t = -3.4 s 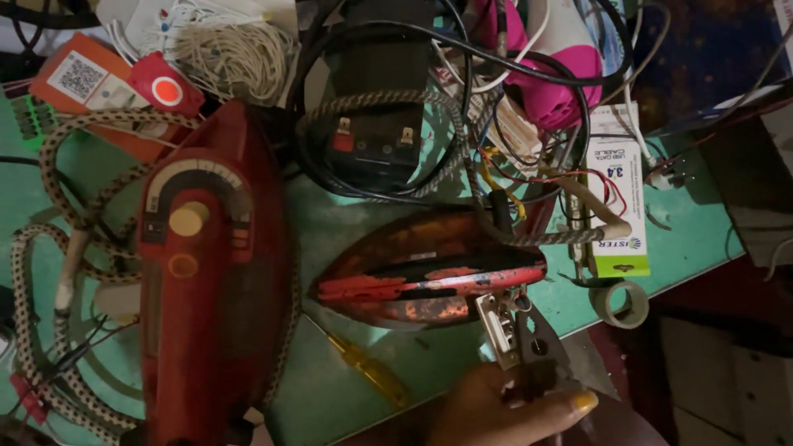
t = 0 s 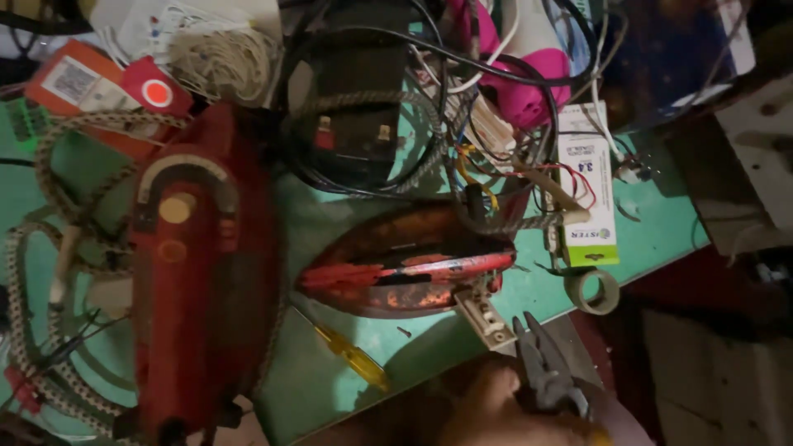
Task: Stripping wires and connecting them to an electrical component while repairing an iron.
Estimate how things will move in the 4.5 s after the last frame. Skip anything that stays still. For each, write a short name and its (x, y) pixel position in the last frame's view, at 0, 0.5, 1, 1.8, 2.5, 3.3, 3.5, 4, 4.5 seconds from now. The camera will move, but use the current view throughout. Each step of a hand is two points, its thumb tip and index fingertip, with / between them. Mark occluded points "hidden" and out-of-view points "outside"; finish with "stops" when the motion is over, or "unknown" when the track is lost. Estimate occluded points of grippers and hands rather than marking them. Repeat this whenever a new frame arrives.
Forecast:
white ceramic terminal block: (484, 318) (484, 318) (484, 318) (484, 318) (490, 315) (494, 306) stops

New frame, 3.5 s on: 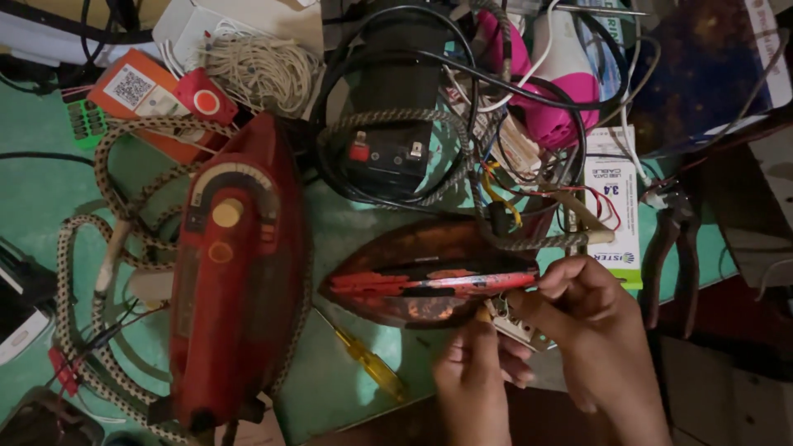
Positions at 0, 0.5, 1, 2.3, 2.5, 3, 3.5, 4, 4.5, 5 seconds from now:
white ceramic terminal block: (511, 322) (510, 320) (513, 323) (529, 314) (529, 317) (517, 318) (517, 317) stops
left hand: (483, 322)/(505, 331) (484, 321)/(504, 331) (488, 320)/(511, 331) (505, 320)/(510, 317) (509, 324)/(514, 315) (528, 329)/(526, 309) (529, 329)/(526, 312) (536, 333)/(529, 309) (539, 333)/(536, 316) (538, 332)/(534, 315)
right hand: (524, 302)/(547, 287) (520, 300)/(540, 296) (526, 301)/(545, 303) (562, 300)/(550, 287) (557, 292)/(554, 269) (537, 298)/(552, 261) (537, 302)/(552, 269) (531, 295)/(582, 241) (540, 295)/(573, 258) (542, 301)/(570, 271)

